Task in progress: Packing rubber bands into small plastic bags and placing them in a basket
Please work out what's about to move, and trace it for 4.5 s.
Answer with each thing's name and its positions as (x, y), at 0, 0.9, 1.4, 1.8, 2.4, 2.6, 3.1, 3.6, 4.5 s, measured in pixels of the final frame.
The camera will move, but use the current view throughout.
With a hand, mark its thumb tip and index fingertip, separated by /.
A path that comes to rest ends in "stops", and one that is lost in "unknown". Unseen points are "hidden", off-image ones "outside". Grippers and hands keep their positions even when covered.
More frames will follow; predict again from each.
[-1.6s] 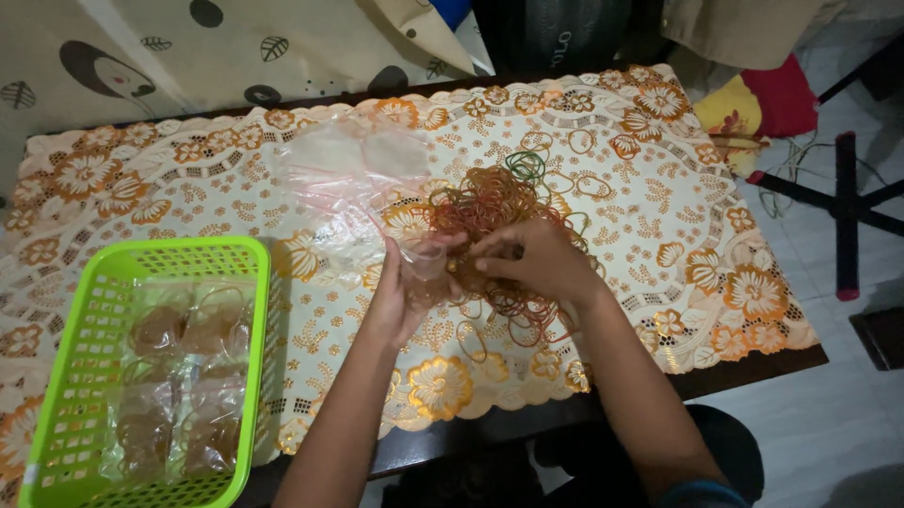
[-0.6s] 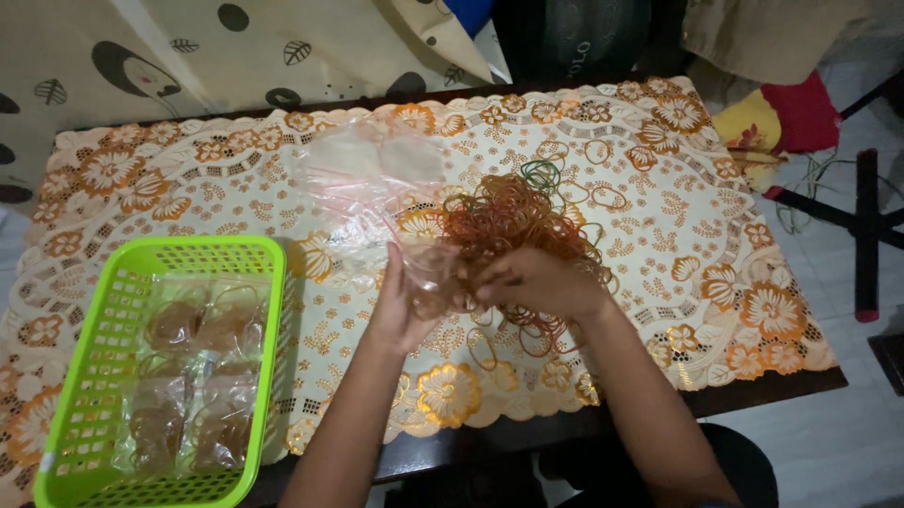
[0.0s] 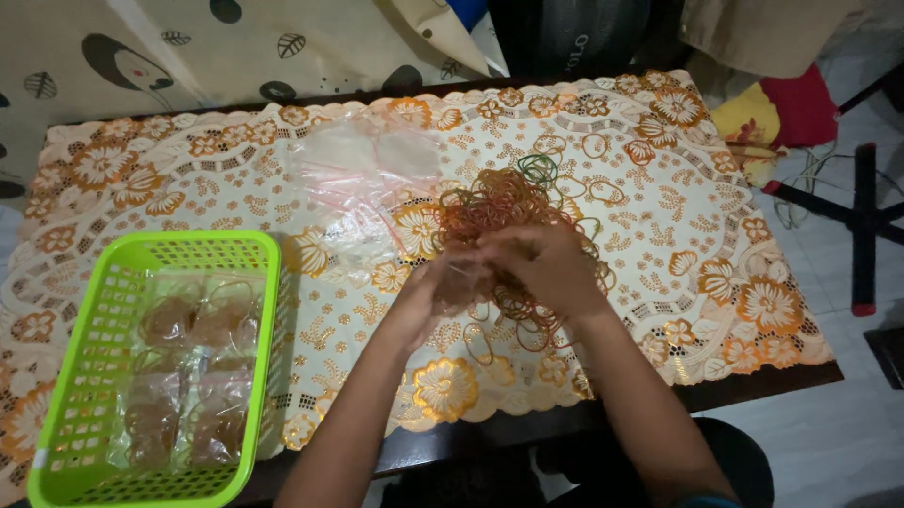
small clear zip bag of rubber bands: (459, 281) (456, 282) (458, 290) (461, 292) (476, 295) (460, 284) (446, 280) stops
small bunch of tan rubber bands: hidden hidden hidden hidden hidden hidden (521, 214) (515, 204) (510, 199)
left hand: (440, 252)/(474, 265) (439, 250)/(481, 263) (451, 262)/(475, 275) (479, 278)/(485, 297) (474, 281)/(486, 290) (441, 246)/(484, 262) (420, 241)/(470, 253) stops
right hand: (483, 253)/(480, 241) (491, 253)/(486, 242) (467, 272)/(456, 259) (473, 293)/(468, 305) (460, 314)/(495, 328) (518, 241)/(508, 227) (515, 222)/(525, 211) (519, 218)/(522, 206) (517, 209)/(517, 192)

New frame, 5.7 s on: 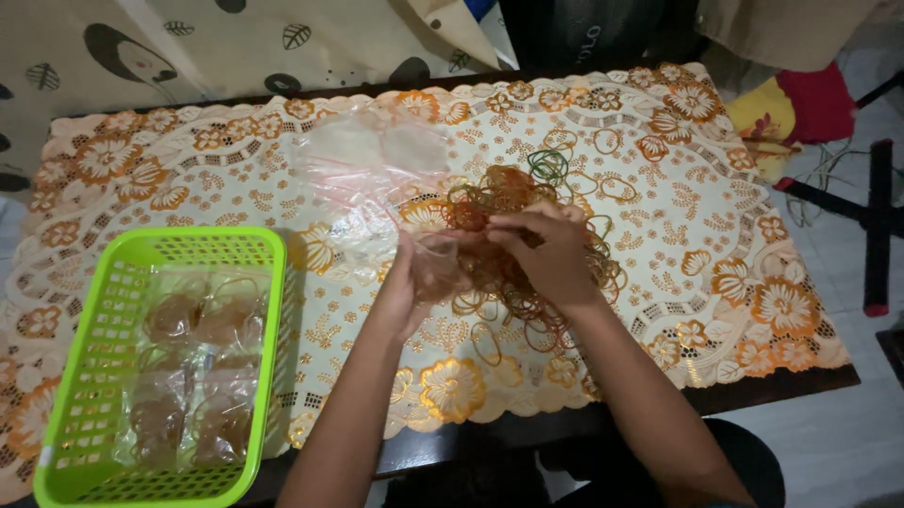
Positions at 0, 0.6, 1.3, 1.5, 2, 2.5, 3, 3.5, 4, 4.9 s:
small clear zip bag of rubber bands: (435, 267) (440, 274) (430, 267) (435, 271) (443, 305) (444, 290) (426, 277) (419, 271) (437, 273) (460, 290)
small bunch of tan rubber bands: (476, 233) (472, 239) (477, 259) (493, 241) (460, 280) (473, 257) (476, 256) (466, 262) (482, 281) hidden
left hand: (396, 234)/(456, 235) (406, 235)/(471, 248) (395, 233)/(454, 242) (405, 235)/(460, 248) (416, 260)/(479, 305) (413, 251)/(475, 287) (388, 237)/(458, 256) (378, 229)/(446, 239) (401, 230)/(464, 251) (485, 279)/(489, 298)
right hand: (492, 236)/(493, 219) (484, 238)/(484, 227) (489, 270)/(487, 259) (509, 244)/(507, 235) (465, 291)/(449, 285) (490, 259)/(483, 238) (515, 244)/(502, 229) (501, 256)/(482, 254) (491, 286)/(489, 279) (487, 302)/(476, 303)

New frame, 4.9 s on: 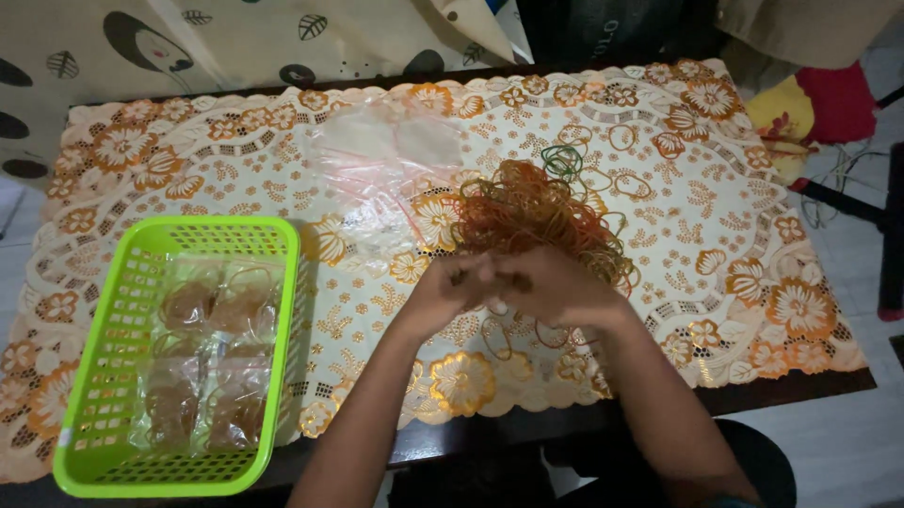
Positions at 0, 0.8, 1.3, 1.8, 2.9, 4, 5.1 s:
small clear zip bag of rubber bands: (473, 282) (459, 260) (458, 260) (443, 257) (445, 260) (456, 270) (474, 280)
small bunch of tan rubber bands: hidden hidden (540, 187) (508, 210) (477, 229) (480, 280) hidden
left hand: (499, 271)/(502, 290) (438, 227)/(478, 232) (437, 227)/(476, 230) (412, 216)/(457, 217) (405, 222)/(472, 222) (426, 227)/(489, 243) (475, 240)/(504, 266)
right hand: (500, 295)/(489, 296) (538, 201)/(543, 180) (547, 198)/(553, 190) (522, 221)/(522, 208) (497, 239)/(493, 226) (486, 295)/(487, 298) (492, 249)/(482, 250)

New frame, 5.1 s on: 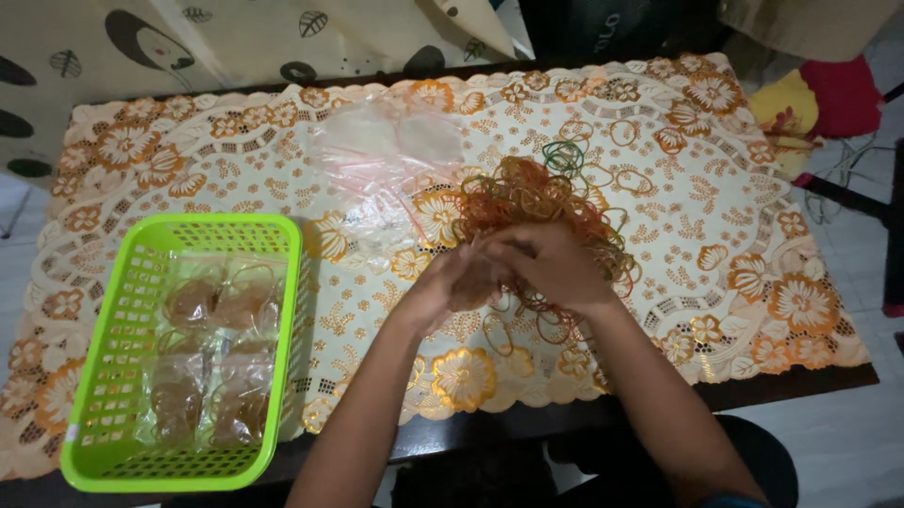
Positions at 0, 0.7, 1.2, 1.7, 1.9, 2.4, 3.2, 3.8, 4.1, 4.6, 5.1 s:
small clear zip bag of rubber bands: (475, 278) (483, 280) (485, 281) (469, 283) (476, 270) (476, 247) (500, 284) (510, 283) (489, 279) stops
left hand: (476, 238)/(505, 263) (485, 259)/(506, 271) (490, 254)/(504, 272) (468, 236)/(487, 277) (461, 237)/(494, 242) (498, 278)/(494, 240) (493, 257)/(513, 257) (509, 264)/(510, 249) (488, 259)/(493, 249) (495, 276)/(498, 261) (501, 278)/(503, 264)
right hand: (492, 247)/(483, 247) (507, 259)/(491, 271) (485, 286)/(479, 285) (469, 299)/(460, 286) (495, 268)/(487, 260) (514, 232)/(503, 235) (511, 276)/(505, 257) (529, 255)/(528, 254) (513, 254)/(510, 247) (506, 262)/(504, 257) (514, 265)/(507, 258)

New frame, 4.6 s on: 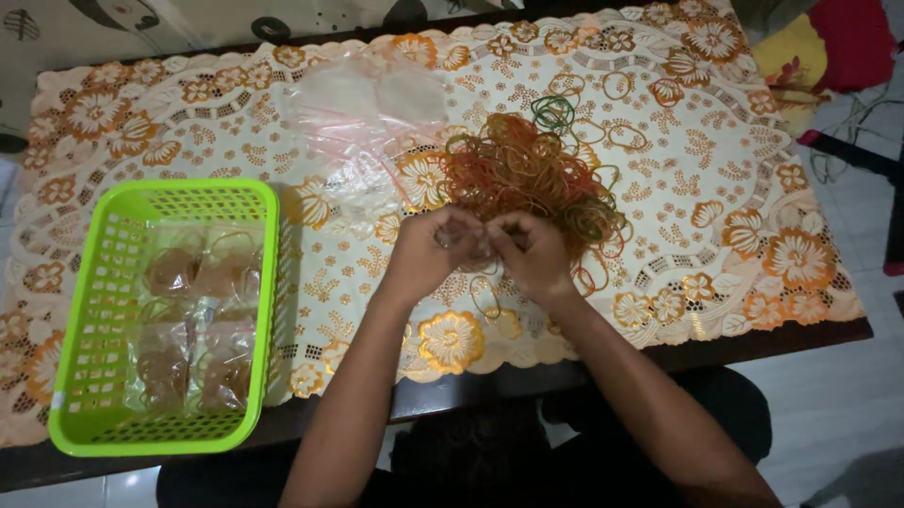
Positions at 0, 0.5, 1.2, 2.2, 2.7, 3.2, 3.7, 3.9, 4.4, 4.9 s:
small clear zip bag of rubber bands: (473, 246) (474, 246) (483, 239) (482, 240) (478, 235) (438, 261) (406, 285) (392, 290) (410, 290) (415, 289)
left hand: (479, 239)/(482, 224) (486, 241)/(487, 226) (482, 226)/(481, 225) (480, 223)/(481, 215) (457, 216)/(463, 207) (411, 228)/(411, 223) (377, 269)/(384, 273) (372, 264)/(378, 271) (390, 269)/(395, 272) (396, 271)/(400, 275)
right hand: (493, 226)/(491, 221) (500, 229)/(493, 222) (511, 217)/(504, 213) (492, 228)/(492, 217) (504, 217)/(502, 214) (431, 266)/(436, 248) (418, 253)/(420, 263) (397, 259)/(398, 281) (418, 262)/(414, 279) (419, 265)/(421, 284)

